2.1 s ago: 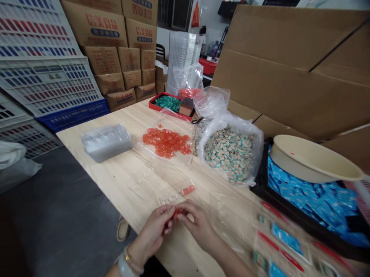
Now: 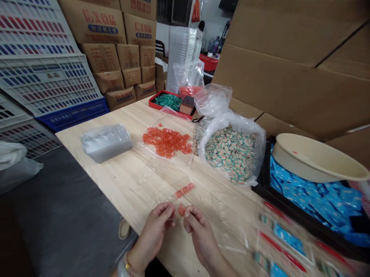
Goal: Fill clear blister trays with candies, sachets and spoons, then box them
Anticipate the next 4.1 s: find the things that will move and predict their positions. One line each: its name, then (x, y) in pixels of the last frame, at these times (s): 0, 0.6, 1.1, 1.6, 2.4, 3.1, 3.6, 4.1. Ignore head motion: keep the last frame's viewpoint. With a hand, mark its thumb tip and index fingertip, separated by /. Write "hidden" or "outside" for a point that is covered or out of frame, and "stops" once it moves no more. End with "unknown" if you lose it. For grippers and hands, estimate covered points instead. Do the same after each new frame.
red wrapped candy: (182, 210) (176, 208) (172, 200) hidden hidden (180, 197) stops
left hand: (176, 207)/(177, 210) (175, 204)/(175, 211) (165, 210)/(171, 200) (177, 201)/(180, 194) (178, 193)/(180, 187) (176, 143)/(174, 134) (172, 142)/(172, 140) (168, 135)/(170, 135)
right hand: (186, 212)/(188, 220) (182, 216)/(177, 205) (172, 202)/(170, 198) (187, 227)/(184, 226) (185, 223)/(182, 226) (235, 174)/(230, 170) (193, 81)/(191, 84) (180, 132)/(180, 133)

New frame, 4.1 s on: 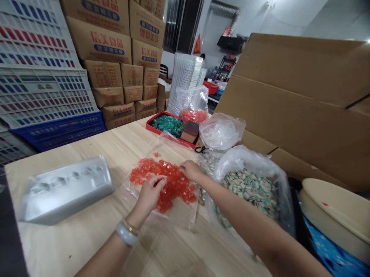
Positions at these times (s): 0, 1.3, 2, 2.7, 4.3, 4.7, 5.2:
red wrapped candy: hidden hidden outside outside (151, 230) stops
left hand: (166, 180)/(168, 179) outside outside unknown
right hand: (181, 169)/(181, 170) outside outside outside outside outside outside

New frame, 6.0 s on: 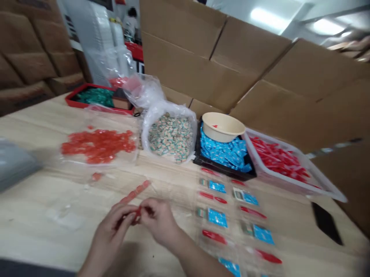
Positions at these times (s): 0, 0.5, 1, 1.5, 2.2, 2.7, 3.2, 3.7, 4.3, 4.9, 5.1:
red wrapped candy: (138, 212) (138, 223) (118, 219) (112, 217) (93, 215) (97, 210) (87, 217) hidden hidden (96, 186) (96, 186)
left hand: (137, 214)/(138, 211) (133, 229)/(131, 237) (107, 220)/(108, 226) (92, 219)/(100, 222) (73, 212)/(76, 220) (73, 208)/(83, 212) (71, 211)/(75, 217) (62, 206)/(70, 197) (66, 206)/(73, 199) (88, 188)/(91, 184) (85, 171)/(89, 165)
right hand: (140, 214)/(136, 218) (133, 221)/(137, 226) (112, 216)/(110, 217) (108, 212)/(117, 214) (77, 215)/(80, 218) (89, 202)/(100, 205) (80, 217)/(76, 216) (77, 192)/(78, 192) (74, 188)/(70, 188) (107, 156)/(102, 154) (102, 152)/(100, 151)

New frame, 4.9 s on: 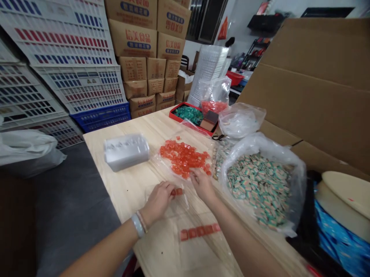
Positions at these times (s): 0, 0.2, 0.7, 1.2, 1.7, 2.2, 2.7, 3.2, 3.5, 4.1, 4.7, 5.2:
red wrapped candy: hidden hidden hidden (181, 195) (177, 203) (164, 220) (166, 196) stops
red wrapped candy: hidden hidden hidden hidden hidden hidden (147, 207) (161, 213) (165, 216) hidden hidden hidden
left hand: (174, 196)/(176, 193) (178, 180)/(180, 176) (181, 162)/(183, 161) (182, 196)/(183, 190) (170, 206)/(173, 202) (157, 219)/(162, 217) (149, 210)/(155, 200) (160, 218)/(163, 210) (162, 216)/(165, 222) (150, 204)/(154, 196) (189, 179)/(191, 179) (192, 185)/(198, 184)
right hand: (193, 174)/(189, 169) (188, 166)/(185, 163) (193, 170)/(189, 166) (185, 197)/(180, 191) (178, 206)/(174, 203) (164, 220)/(161, 219) (164, 199)/(163, 197) (162, 218)/(160, 219) (163, 224)/(163, 221) (156, 200)/(159, 198) (202, 179)/(198, 177) (196, 186)/(195, 186)

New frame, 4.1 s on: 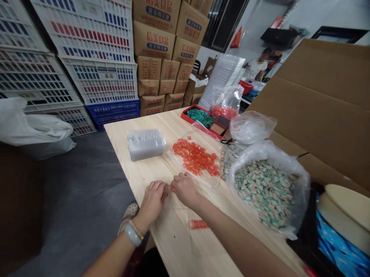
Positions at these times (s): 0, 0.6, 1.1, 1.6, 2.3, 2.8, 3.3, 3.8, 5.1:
red wrapped candy: hidden hidden hidden hidden hidden hidden (219, 187) (251, 264) (261, 238)
left hand: (166, 191)/(169, 185) (203, 173)/(204, 173) (206, 179)/(212, 178) (178, 199)/(183, 190) (165, 186)/(165, 171) (196, 166)/(198, 162) (222, 188)/(221, 190) (265, 265)/(257, 267) outside
right hand: (171, 189)/(173, 188) (213, 176)/(209, 173) (211, 179)/(209, 180) (190, 195)/(188, 193) (188, 181)/(187, 173) (203, 176)/(199, 173) (226, 190)/(223, 185) (256, 270)/(249, 256) outside

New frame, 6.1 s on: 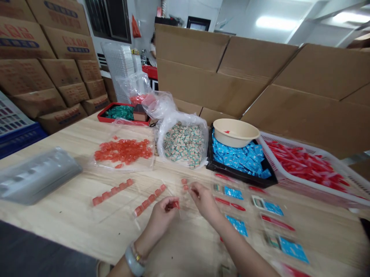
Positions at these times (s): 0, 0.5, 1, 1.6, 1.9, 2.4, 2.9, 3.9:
red wrapped candy: (175, 205) (185, 209) (186, 214) (194, 198) (191, 197) (186, 197) stops
left hand: (178, 209)/(180, 201) (187, 213)/(191, 206) (188, 217)/(190, 214) (188, 207)/(188, 202) (182, 201)/(188, 197) (155, 163)/(157, 159) (137, 159)/(139, 156) (155, 169)/(155, 173)
right hand: (189, 195)/(185, 193) (192, 217)/(187, 218) (191, 217)/(188, 224) (192, 201)/(188, 199) (188, 197)/(183, 197) (194, 191)/(191, 190) (162, 166)/(158, 167) (167, 170)/(167, 172)

